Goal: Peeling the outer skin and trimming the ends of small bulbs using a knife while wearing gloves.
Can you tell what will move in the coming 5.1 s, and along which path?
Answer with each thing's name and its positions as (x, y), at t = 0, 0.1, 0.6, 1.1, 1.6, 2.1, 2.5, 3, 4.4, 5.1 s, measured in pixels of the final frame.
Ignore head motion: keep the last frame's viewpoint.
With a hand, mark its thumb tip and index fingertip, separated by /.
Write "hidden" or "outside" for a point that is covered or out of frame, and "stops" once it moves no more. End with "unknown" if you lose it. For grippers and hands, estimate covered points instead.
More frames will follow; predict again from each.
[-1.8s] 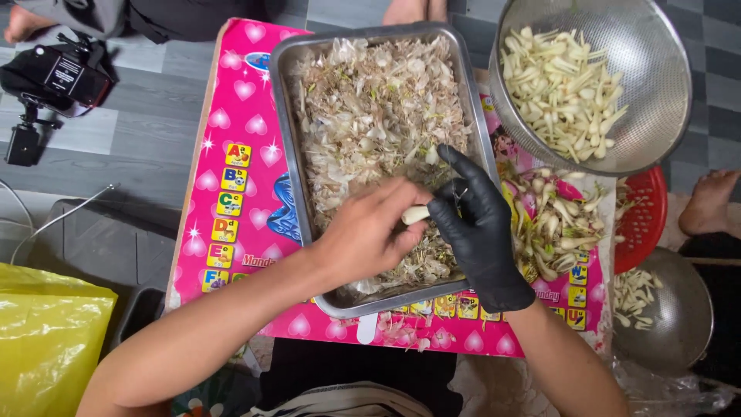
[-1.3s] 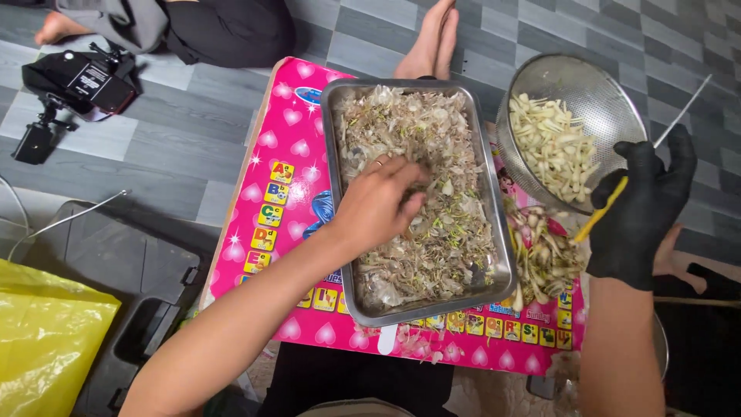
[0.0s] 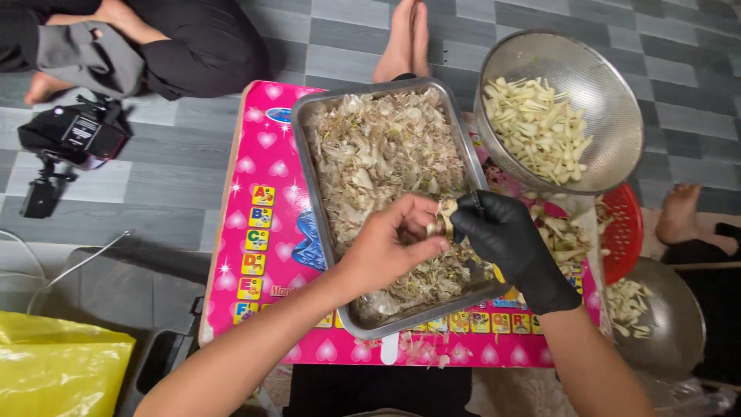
small knife with yellow handle: (478, 208) (461, 204) (463, 208) (470, 217) (458, 217) (466, 212) (487, 195) (459, 215) (450, 216) (464, 220)
small bulb with thin stem: (446, 212) (428, 204) (430, 196) (445, 193) (432, 200) (443, 198) (454, 197) (447, 218) stops
small bulb with green-tipped stem: (435, 227) (416, 215) (393, 198) hidden hidden hidden hidden hidden hidden hidden
left hand: (443, 247)/(439, 216) (430, 226)/(422, 214) (404, 189)/(407, 193) (434, 212)/(422, 182) (422, 212)/(424, 180) (416, 207)/(425, 177) (418, 214)/(439, 177) (437, 224)/(436, 222) (429, 220)/(428, 218) (436, 224)/(435, 209)
right hand: (456, 215)/(455, 212) (437, 207)/(436, 208) (428, 214)/(434, 209) (438, 208)/(447, 203) (431, 219)/(443, 211) (447, 205)/(449, 204) (460, 197)/(462, 192) (436, 212)/(441, 207) (435, 216)/(436, 220) (431, 221)/(445, 219)

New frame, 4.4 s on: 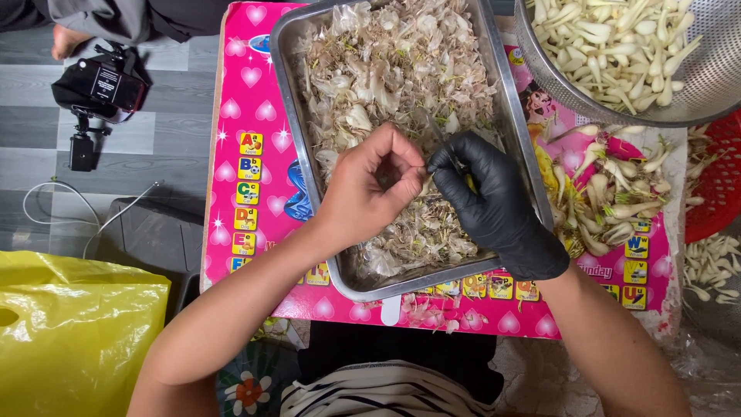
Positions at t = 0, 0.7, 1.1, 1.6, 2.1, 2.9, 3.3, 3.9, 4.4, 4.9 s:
small knife with yellow handle: (455, 162) (472, 168) (474, 164) (485, 162) (494, 150) (426, 166) (436, 159) (436, 161) (440, 163) (462, 143)
small bulb with thin stem: (426, 171) (430, 168) (431, 168) (432, 172) (433, 149) (415, 175) stops
small bulb with green-tipped stem: hidden hidden hidden (411, 160) (396, 131) (397, 129) (399, 130) (401, 132) (386, 125) (385, 115)
left hand: (420, 169)/(418, 167) (429, 174)/(426, 156) (429, 173)/(427, 164) (423, 170)/(412, 164) (394, 129)/(388, 118) (390, 130)/(394, 109) (393, 131)/(393, 112) (393, 132)/(381, 129) (380, 125)/(377, 115) (373, 122)/(370, 114)
right hand: (436, 163)/(437, 168) (430, 170)/(445, 167) (430, 164)/(441, 154) (445, 162)/(453, 151) (458, 158)/(466, 147) (427, 177)/(417, 118) (444, 169)/(421, 123) (443, 172)/(420, 124) (446, 170)/(427, 121) (467, 149)/(461, 98)

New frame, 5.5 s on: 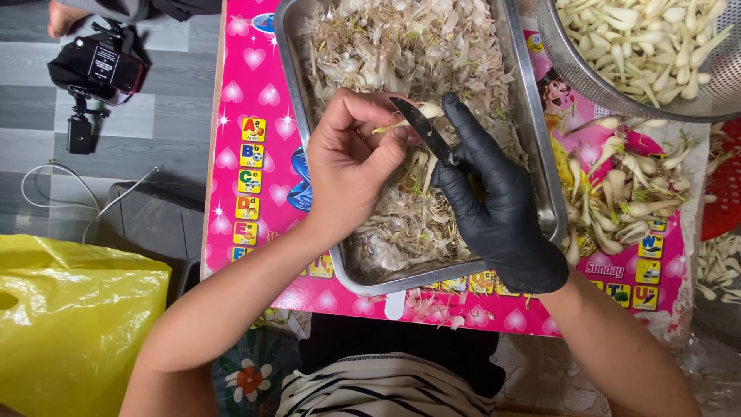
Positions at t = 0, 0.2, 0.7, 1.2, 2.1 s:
small knife with yellow handle: (449, 158) (451, 157) (464, 142) (448, 155) (446, 157)
right hand: (441, 168)/(452, 104) (446, 165)/(448, 109) (461, 152)/(457, 100) (446, 164)/(446, 109) (445, 166)/(453, 99)

